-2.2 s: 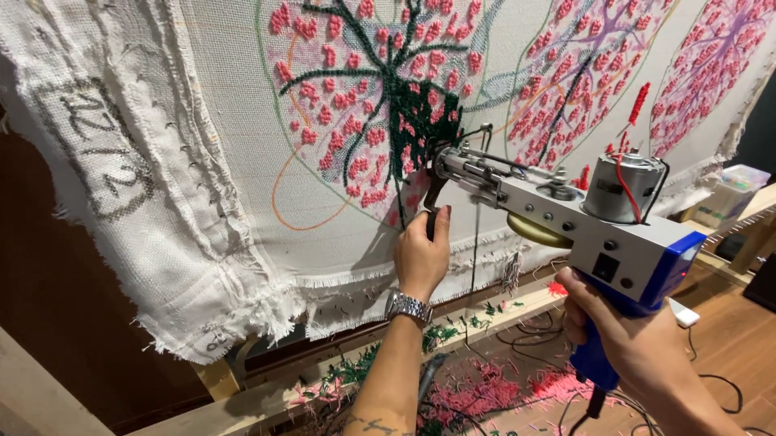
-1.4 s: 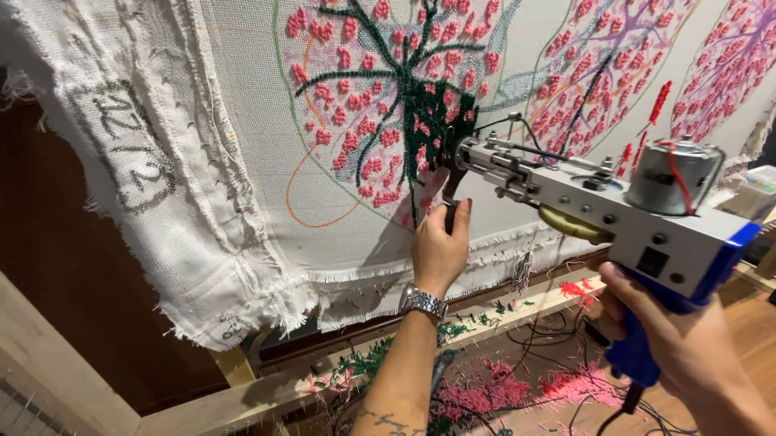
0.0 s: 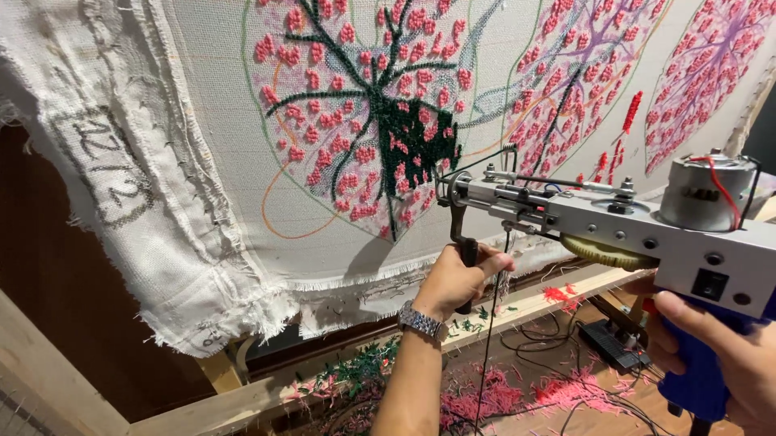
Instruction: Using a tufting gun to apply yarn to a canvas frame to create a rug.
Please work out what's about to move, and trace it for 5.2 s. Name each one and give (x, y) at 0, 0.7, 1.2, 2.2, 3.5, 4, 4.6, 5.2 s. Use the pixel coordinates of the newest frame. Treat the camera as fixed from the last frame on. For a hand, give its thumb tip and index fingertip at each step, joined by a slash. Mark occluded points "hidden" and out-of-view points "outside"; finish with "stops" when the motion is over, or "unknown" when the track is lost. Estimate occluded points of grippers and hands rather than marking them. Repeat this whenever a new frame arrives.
silver and blue tufting gun: (649, 236) (645, 234) (641, 236) (557, 247) (638, 234) (655, 246) (615, 240) (561, 247)
left hand: (508, 255)/(510, 268) (499, 262)/(496, 268) (509, 268)/(496, 272) (470, 234)/(462, 226) (510, 236)/(520, 228) (531, 271)/(522, 274) (519, 266)/(511, 268) (488, 242)/(483, 240)
right hand: (665, 298)/(644, 294) (655, 291)/(629, 293) (650, 292)/(628, 294) (543, 293)/(549, 306) (644, 292)/(624, 286) (669, 309)/(652, 299) (632, 300)/(627, 301) (561, 298)/(568, 305)

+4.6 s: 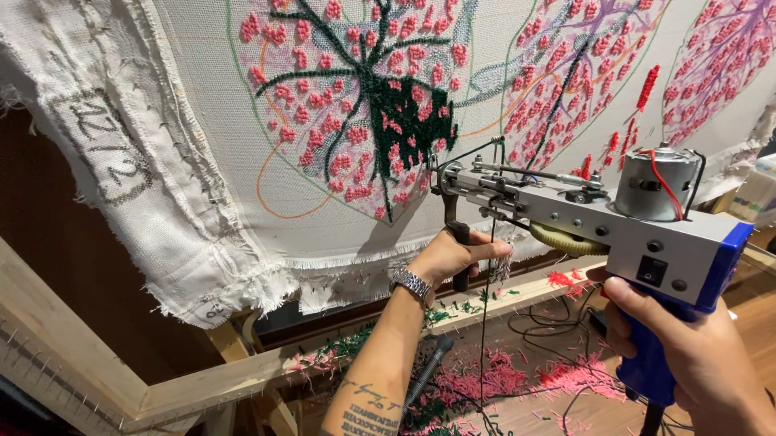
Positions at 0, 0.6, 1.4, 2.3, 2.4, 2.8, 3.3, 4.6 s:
silver and blue tufting gun: (606, 225) (551, 232) (549, 229) (633, 215) (649, 214) (634, 220) (608, 221) (547, 230)
left hand: (508, 250)/(503, 253) (482, 227)/(479, 224) (476, 217)/(475, 212) (509, 219)/(521, 225) (515, 216)/(530, 221) (519, 248)/(518, 255) (515, 248)/(504, 256) (480, 219)/(471, 216)
right hand: (615, 286)/(614, 288) (539, 282)/(548, 289) (532, 276)/(539, 291) (640, 274)/(634, 269) (656, 274)/(645, 273) (651, 277)/(643, 281) (616, 275)/(617, 278) (539, 274)/(545, 273)

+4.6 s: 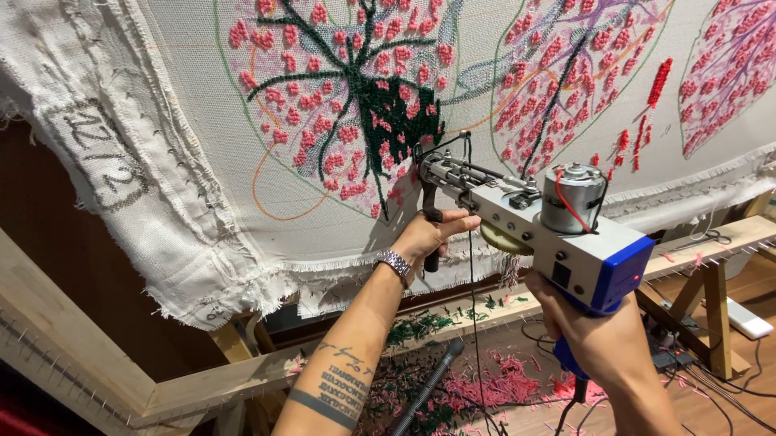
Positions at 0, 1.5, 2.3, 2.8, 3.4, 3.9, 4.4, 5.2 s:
silver and blue tufting gun: (546, 235) (540, 229) (662, 224) (647, 222) (606, 222) (553, 233) (553, 235) (592, 219)
left hand: (477, 222)/(472, 219) (467, 208)/(465, 205) (510, 227)/(526, 225) (512, 258)/(520, 262) (491, 260)/(498, 264) (479, 224)/(484, 233) (474, 218)/(479, 220) (479, 226)/(498, 210)
right hand: (530, 282)/(538, 281) (528, 289)/(545, 261) (665, 277)/(650, 261) (658, 282)/(636, 269) (615, 278)/(622, 276) (544, 287)/(551, 288) (536, 282)/(544, 287) (592, 271)/(596, 273)

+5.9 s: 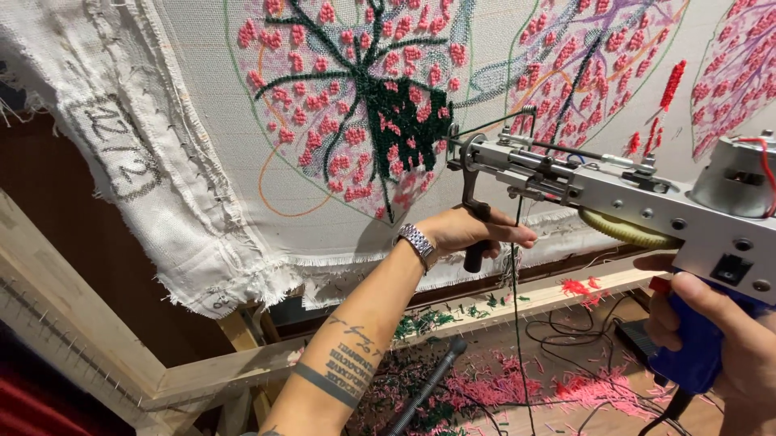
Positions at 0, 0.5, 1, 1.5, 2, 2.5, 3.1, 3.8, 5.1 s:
silver and blue tufting gun: (671, 222) (670, 221) (624, 219) (586, 232) (558, 231) (617, 223) (696, 209) (732, 193) (741, 209)
left hand: (525, 233)/(532, 240) (518, 229)/(536, 221) (512, 236)/(518, 239) (508, 223)/(509, 235) (489, 215)/(491, 218) (504, 227)/(520, 216) (541, 214)/(556, 209) (428, 170)/(420, 166) (438, 153)/(437, 132)
right hand: (684, 281)/(651, 273) (684, 282)/(662, 293) (629, 278)/(622, 274) (571, 283)/(582, 281) (543, 285)/(546, 291) (614, 282)/(606, 274) (713, 280)/(667, 270) (747, 273)/(691, 265) (744, 282)/(685, 273)

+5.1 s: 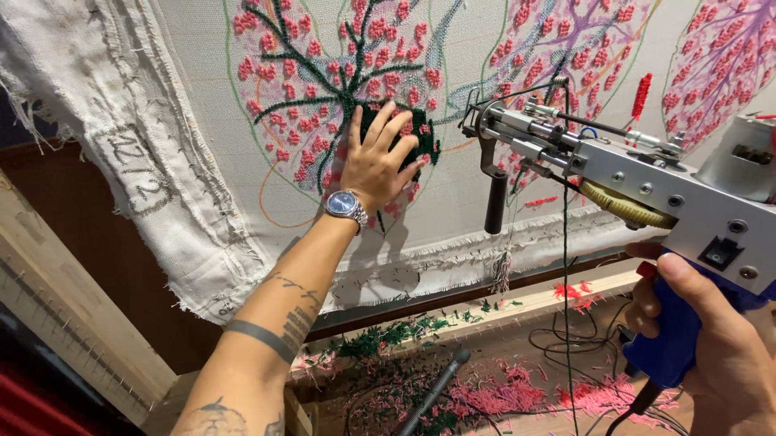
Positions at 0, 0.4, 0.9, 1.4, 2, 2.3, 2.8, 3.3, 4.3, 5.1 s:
silver and blue tufting gun: (667, 200) (664, 200) (660, 200) (662, 197) (662, 197) (657, 199) (659, 198) (652, 198) (653, 200) (643, 199)
left hand: (417, 164)/(415, 146) (415, 153)/(413, 146) (409, 162)/(411, 159) (409, 149)/(408, 143) (404, 131)/(402, 124) (416, 151)/(415, 147) (425, 156)/(408, 151) (408, 139)/(401, 139) (414, 151)/(415, 144) (413, 152)/(420, 141)
right hand: (670, 262)/(630, 259) (667, 263)/(636, 264) (661, 262)/(634, 255) (662, 259)/(642, 248) (665, 259)/(651, 250) (657, 258)/(637, 254) (660, 260)/(639, 252) (657, 261)/(641, 252) (655, 261)/(648, 251) (646, 261)/(632, 260)

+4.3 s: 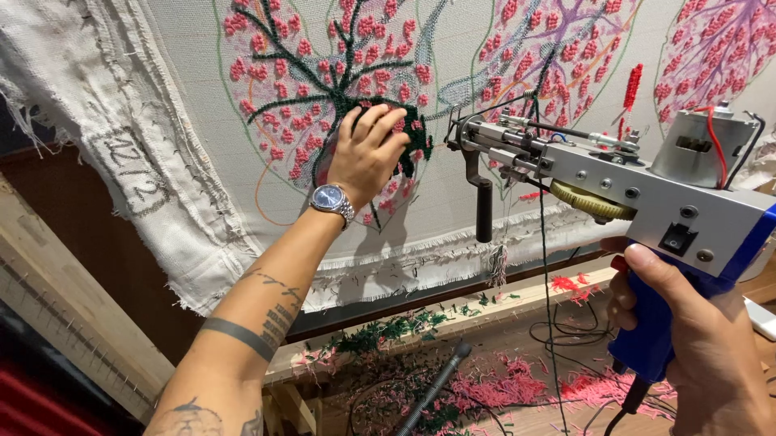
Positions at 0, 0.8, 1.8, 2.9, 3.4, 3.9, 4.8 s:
silver and blue tufting gun: (633, 190) (624, 190) (619, 195) (616, 196) (620, 197) (619, 196) (613, 196)
left hand: (403, 149)/(404, 142) (402, 149)/(408, 139) (395, 147)/(402, 143) (405, 154)/(398, 121) (418, 175)/(411, 175) (408, 174)/(394, 158) (394, 164)/(380, 156)
right hand: (635, 251)/(631, 241) (627, 251)/(615, 251) (624, 254)/(614, 248) (623, 256)/(617, 246) (626, 254)/(624, 252) (625, 255)/(622, 253) (619, 256)/(615, 258)

